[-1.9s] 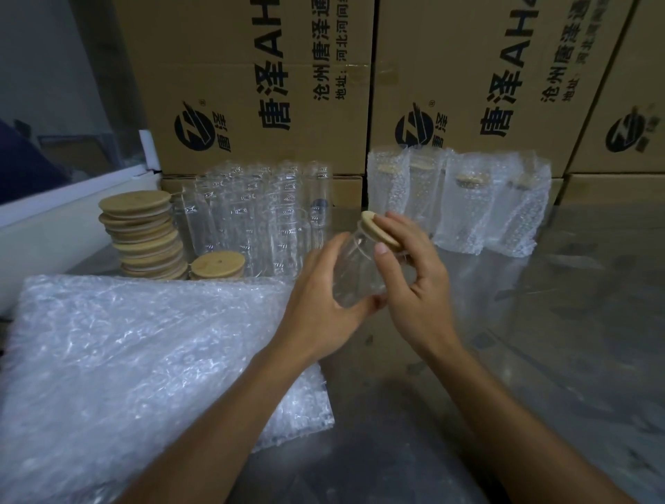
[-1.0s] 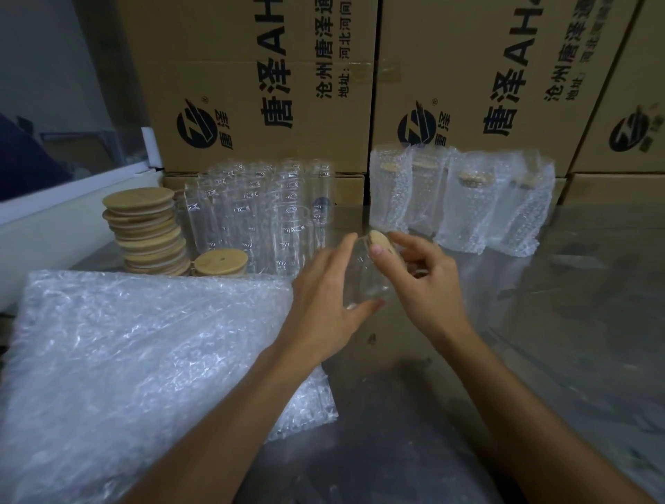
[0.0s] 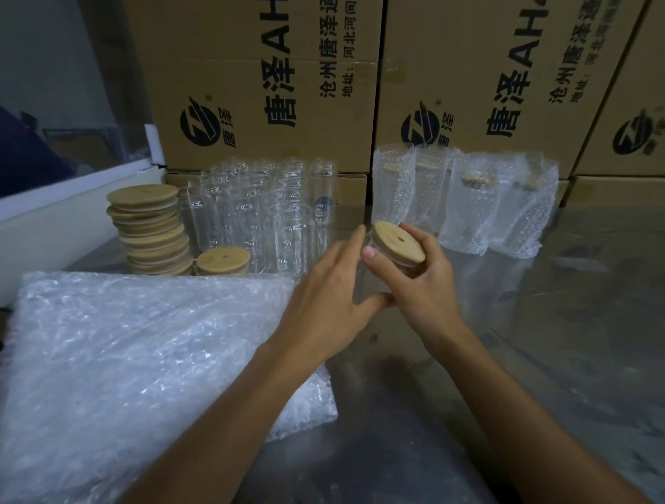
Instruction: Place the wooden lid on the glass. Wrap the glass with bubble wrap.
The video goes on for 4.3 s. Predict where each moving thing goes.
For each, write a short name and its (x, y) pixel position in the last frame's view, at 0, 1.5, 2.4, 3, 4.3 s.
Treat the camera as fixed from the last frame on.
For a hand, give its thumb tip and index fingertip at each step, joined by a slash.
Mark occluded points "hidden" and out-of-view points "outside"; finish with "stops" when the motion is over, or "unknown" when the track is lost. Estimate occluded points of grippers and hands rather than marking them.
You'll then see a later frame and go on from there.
clear drinking glass: (380, 276) (435, 257) (434, 254) (434, 254) (457, 222)
round wooden lid: (399, 242) (440, 213) (439, 210) (439, 210) (510, 207)
bubble wrap pouch: (169, 345) (320, 265) (348, 275) (357, 282) (353, 285)
left hand: (397, 294)/(364, 221) (368, 262)/(371, 254) (393, 281)/(374, 271) (347, 267)/(361, 272) (349, 291)/(355, 267)
right hand: (369, 255)/(394, 224) (411, 275)/(444, 272) (378, 285)/(367, 295) (381, 272)/(364, 289) (448, 228)/(434, 232)

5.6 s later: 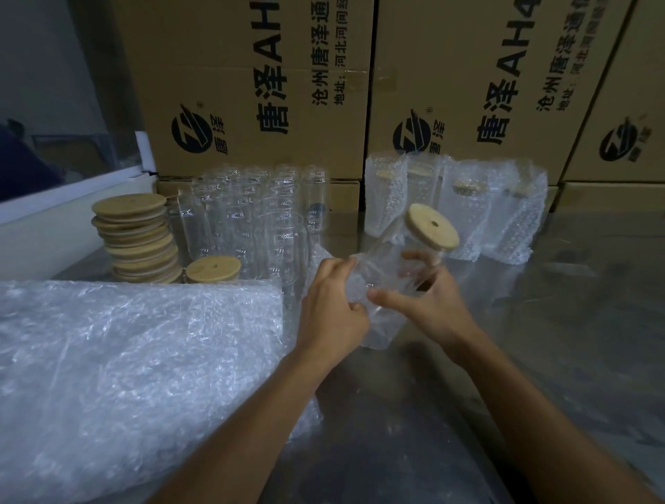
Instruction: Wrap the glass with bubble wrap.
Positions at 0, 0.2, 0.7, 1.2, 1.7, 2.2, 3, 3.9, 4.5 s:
clear drinking glass: (399, 264) (392, 272) (391, 295) (391, 286) (391, 278) (374, 278) (364, 295) stops
round wooden lid: (433, 225) (411, 234) (421, 268) (420, 251) (416, 237) (375, 234) (355, 242) (360, 239) (368, 239)
bubble wrap pouch: (359, 299) (359, 298) (360, 296) (363, 291) (383, 287) (375, 268) (366, 284) (364, 276) (365, 277)
left hand: (352, 300)/(354, 251) (358, 303)/(355, 252) (364, 326)/(378, 258) (362, 298)/(352, 270) (358, 252)/(367, 279) (368, 242)/(351, 217) (392, 248)/(359, 221) (360, 222)/(349, 234) (407, 262)/(357, 215)
right hand: (368, 298)/(393, 254) (364, 308)/(387, 255) (388, 326)/(383, 272) (379, 299)/(389, 266) (389, 253)/(402, 241) (413, 262)/(414, 213) (370, 343)/(359, 272) (373, 262)/(386, 247) (363, 268)/(376, 227)

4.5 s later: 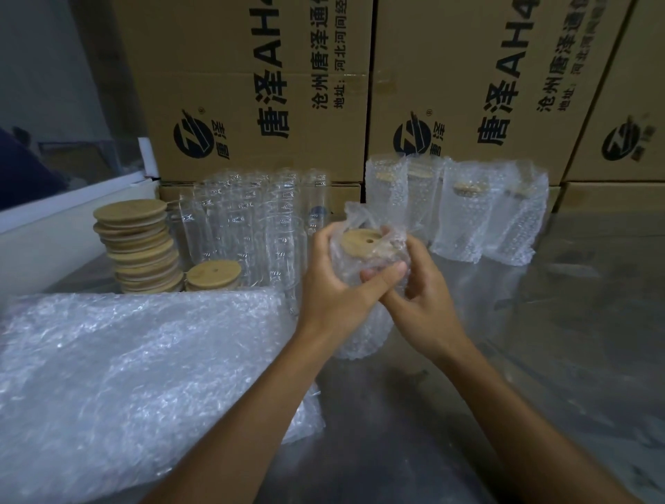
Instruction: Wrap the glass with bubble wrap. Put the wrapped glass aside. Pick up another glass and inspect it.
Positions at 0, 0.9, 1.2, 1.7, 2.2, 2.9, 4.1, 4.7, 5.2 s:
clear drinking glass: (362, 294) (405, 247) (417, 230) (421, 225) (413, 227) (424, 220) (421, 219) stops
round wooden lid: (367, 242) (408, 207) (418, 192) (420, 190) (409, 200) (428, 189) (421, 188) stops
bubble wrap pouch: (365, 281) (405, 235) (416, 219) (422, 214) (414, 213) (426, 209) (422, 207) (419, 211) (419, 211)
left hand: (406, 265)/(356, 219) (415, 354)/(396, 319) (425, 365)/(403, 346) (426, 401)/(396, 378) (427, 402)/(397, 373) (425, 403)/(394, 372) (427, 397)/(399, 371) (424, 363)/(404, 334) (411, 360)/(396, 337)
right hand: (363, 271)/(375, 231) (381, 275)/(423, 253) (398, 254)/(437, 239) (409, 246)/(442, 245) (390, 233)/(443, 217) (406, 221)/(439, 227) (402, 202)/(454, 200) (279, 202)/(286, 198) (271, 244)/(297, 251)

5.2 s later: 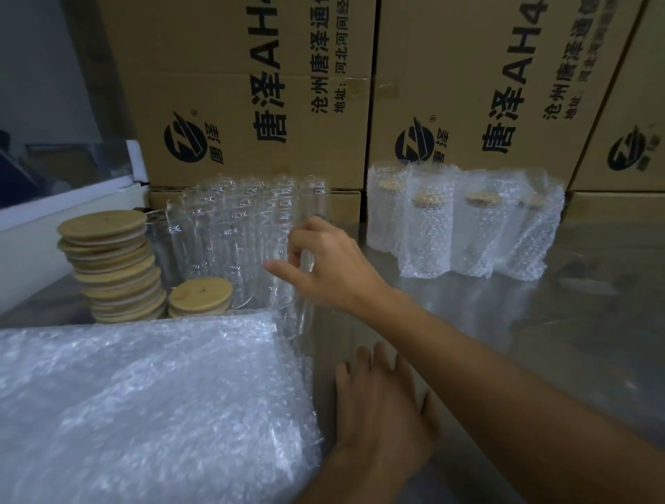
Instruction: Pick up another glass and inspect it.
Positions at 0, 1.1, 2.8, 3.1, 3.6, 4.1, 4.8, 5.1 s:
clear drinking glass: (279, 267) (355, 301) (349, 301) (359, 305) (356, 301) (364, 297) (385, 299) (387, 293)
left hand: (424, 394)/(405, 364) (397, 326)/(330, 285) (369, 312)/(310, 285) (377, 336)/(323, 285) (377, 334)/(319, 286) (400, 329)/(335, 279) (414, 338)/(370, 282) (433, 350)/(353, 273)
right hand: (266, 262)/(296, 270) (348, 323)/(339, 263) (371, 290)/(367, 263) (389, 271)/(380, 285) (383, 287)/(376, 264) (395, 276)/(383, 244) (423, 280)/(414, 285) (426, 277)/(407, 272)

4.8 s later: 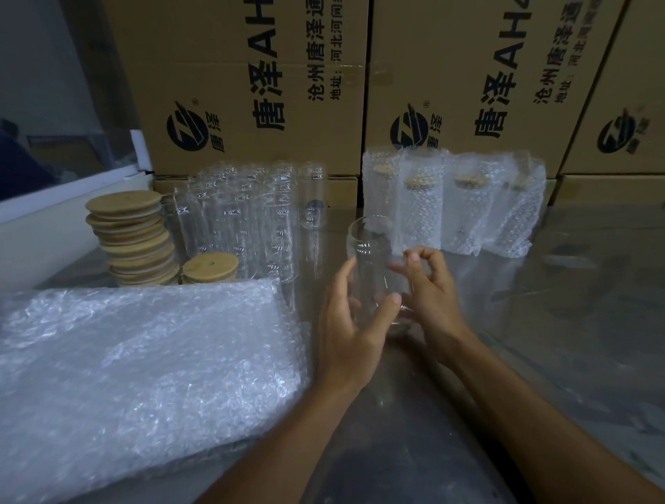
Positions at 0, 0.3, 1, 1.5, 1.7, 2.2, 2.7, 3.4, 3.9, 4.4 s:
clear drinking glass: (376, 270) (378, 265) (348, 262) (365, 268) (368, 266) (362, 265) (368, 269) (365, 264) (378, 270) (388, 273)
left hand: (398, 297)/(361, 253) (414, 306)/(346, 245) (383, 279)/(308, 248) (395, 294)/(335, 242) (395, 292)/(329, 242) (390, 292)/(320, 251) (391, 296)/(330, 249) (406, 309)/(344, 248) (412, 313)/(363, 253) (382, 290)/(363, 264)
right hand: (409, 251)/(402, 256) (413, 250)/(396, 246) (376, 257)/(366, 232) (394, 244)/(393, 255) (405, 242)/(386, 250) (395, 249)/(377, 246) (389, 249)/(378, 240) (381, 286)/(383, 261) (374, 257)/(397, 210) (406, 239)/(412, 217)

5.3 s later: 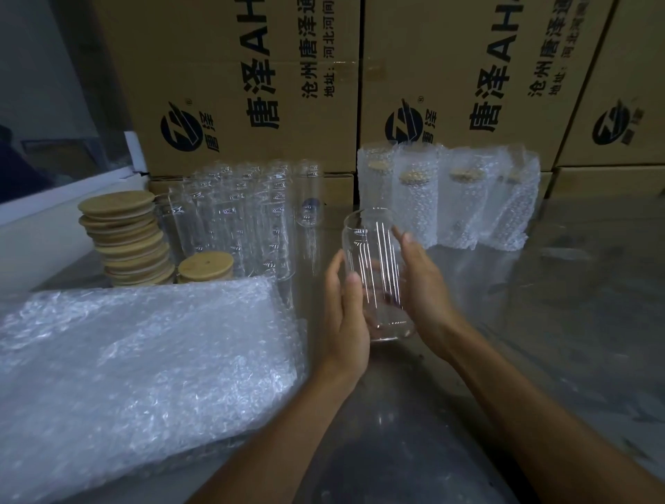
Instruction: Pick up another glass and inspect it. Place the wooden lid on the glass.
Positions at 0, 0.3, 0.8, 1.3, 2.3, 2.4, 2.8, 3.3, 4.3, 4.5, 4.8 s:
clear drinking glass: (376, 274) (368, 274) (360, 282) (360, 286) (361, 271) (359, 271) (369, 264) (348, 271) stops
round wooden lid: (205, 265) (205, 265) (205, 265) (205, 265) (205, 265) (205, 265) (205, 265) (202, 262) (267, 227) (324, 219) (381, 240)
left hand: (353, 273)/(349, 249) (362, 270)/(340, 240) (354, 268)/(332, 237) (360, 272)/(328, 235) (389, 294)/(339, 232) (380, 296)/(339, 231) (335, 230)/(347, 220) (241, 282)/(231, 273) (257, 245)/(265, 219) (299, 236)/(312, 210) (354, 246)/(362, 214)
right hand: (403, 231)/(377, 226) (368, 245)/(377, 215) (383, 249)/(357, 239) (374, 247)/(360, 230) (354, 265)/(383, 216) (360, 260)/(384, 215) (371, 253)/(381, 219) (373, 261)/(378, 248) (388, 250)/(390, 240) (374, 253)/(398, 211) (376, 247)/(378, 225)

